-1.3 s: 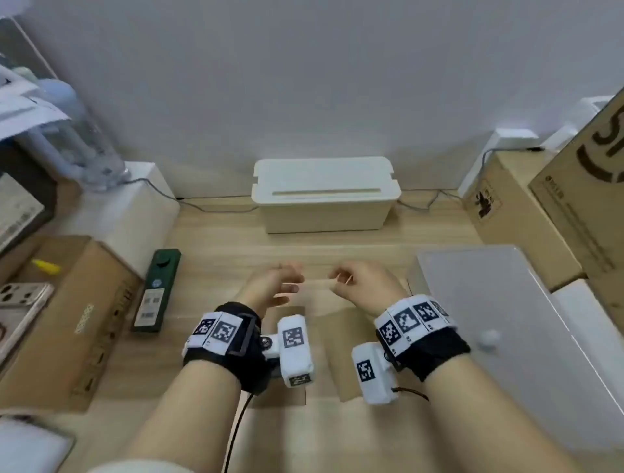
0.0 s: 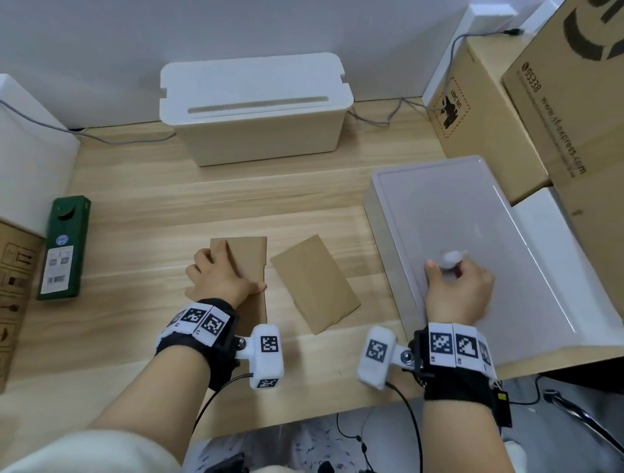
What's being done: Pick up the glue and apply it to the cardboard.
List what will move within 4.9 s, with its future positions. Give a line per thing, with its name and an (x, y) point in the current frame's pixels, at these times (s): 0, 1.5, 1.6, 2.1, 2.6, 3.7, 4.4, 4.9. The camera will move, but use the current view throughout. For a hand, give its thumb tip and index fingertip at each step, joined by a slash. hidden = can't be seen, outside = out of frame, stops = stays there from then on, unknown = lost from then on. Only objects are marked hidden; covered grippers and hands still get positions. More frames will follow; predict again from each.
small white glue bottle: (451, 259) (274, 225) (273, 225) (272, 223) (266, 223) (260, 222) (264, 231) (263, 231)
brown cardboard piece: (240, 280) (194, 261) (192, 262) (194, 259) (194, 257) (193, 263) stops
left hand: (264, 285)/(226, 245) (239, 280)/(243, 253) (241, 279)/(242, 251) (245, 281)/(230, 235) (244, 277)/(227, 229) stops
right hand: (428, 260)/(444, 260) (270, 222)/(271, 222) (269, 220)/(268, 225) (266, 218)/(267, 221) (260, 219)/(263, 222) (249, 222)/(257, 224) (254, 231)/(260, 234) (255, 229)/(263, 235)

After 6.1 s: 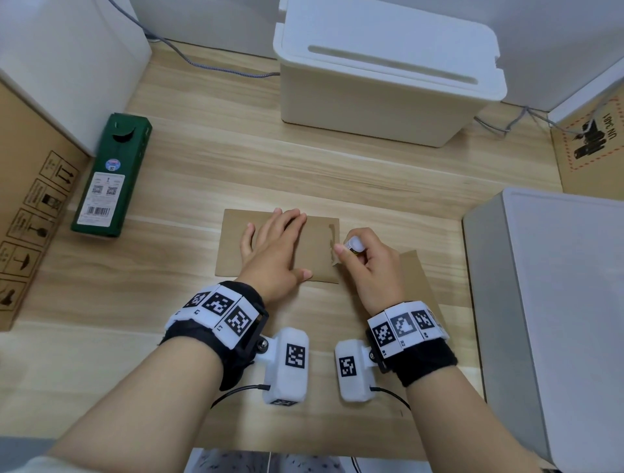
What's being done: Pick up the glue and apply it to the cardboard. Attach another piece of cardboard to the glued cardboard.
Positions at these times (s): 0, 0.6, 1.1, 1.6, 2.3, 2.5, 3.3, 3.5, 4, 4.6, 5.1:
small white glue bottle: (351, 247) (350, 245) (353, 245) (354, 220) (377, 246) (439, 230) (565, 296) (566, 297) (571, 301) stops
brown cardboard piece: (279, 246) (278, 246) (278, 246) (278, 247) (276, 246) (272, 242) (262, 240) (262, 240) (262, 240) (277, 243) (284, 253)
brown cardboard piece: (409, 293) (409, 293) (409, 293) (409, 293) (409, 293) (409, 293) (465, 337) (468, 340) (449, 225) (437, 204) (372, 201)
left hand: (312, 267)/(305, 207) (312, 268)/(305, 208) (312, 268)/(305, 208) (311, 268)/(306, 208) (312, 270)/(307, 213) (324, 259)/(317, 214) (401, 323)/(390, 258) (402, 324)/(389, 271) (343, 237)/(341, 219) (307, 273)/(313, 213) (326, 277)/(315, 212)
right hand: (337, 245)/(345, 250) (337, 241)/(345, 248) (341, 242)/(349, 252) (343, 214)/(349, 223) (370, 240)/(372, 242) (433, 238)/(446, 229) (546, 297)/(569, 288) (543, 299)/(576, 285) (494, 226)/(494, 204) (375, 235)/(379, 250) (354, 239)/(360, 262)

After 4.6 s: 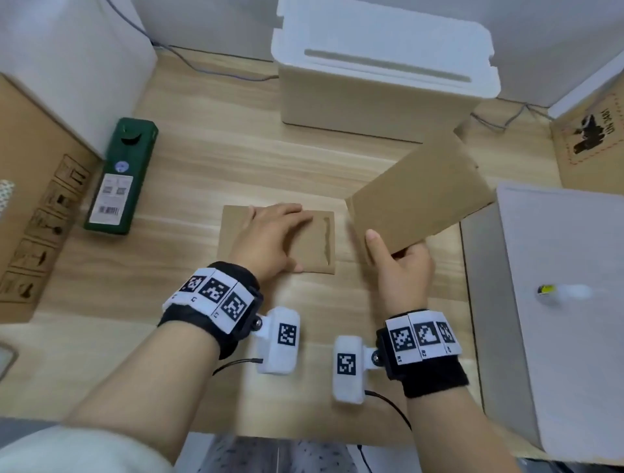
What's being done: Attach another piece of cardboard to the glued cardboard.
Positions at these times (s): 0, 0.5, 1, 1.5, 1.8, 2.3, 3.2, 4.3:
brown cardboard piece: (278, 240) (285, 250) stops
brown cardboard piece: (419, 198) (371, 201) (364, 209) (361, 211) stops
left hand: (306, 268)/(311, 210) (324, 272)/(313, 209) stops
right hand: (369, 230)/(374, 245) (351, 235)/(357, 257) (341, 242)/(348, 266) (340, 244)/(354, 275) stops

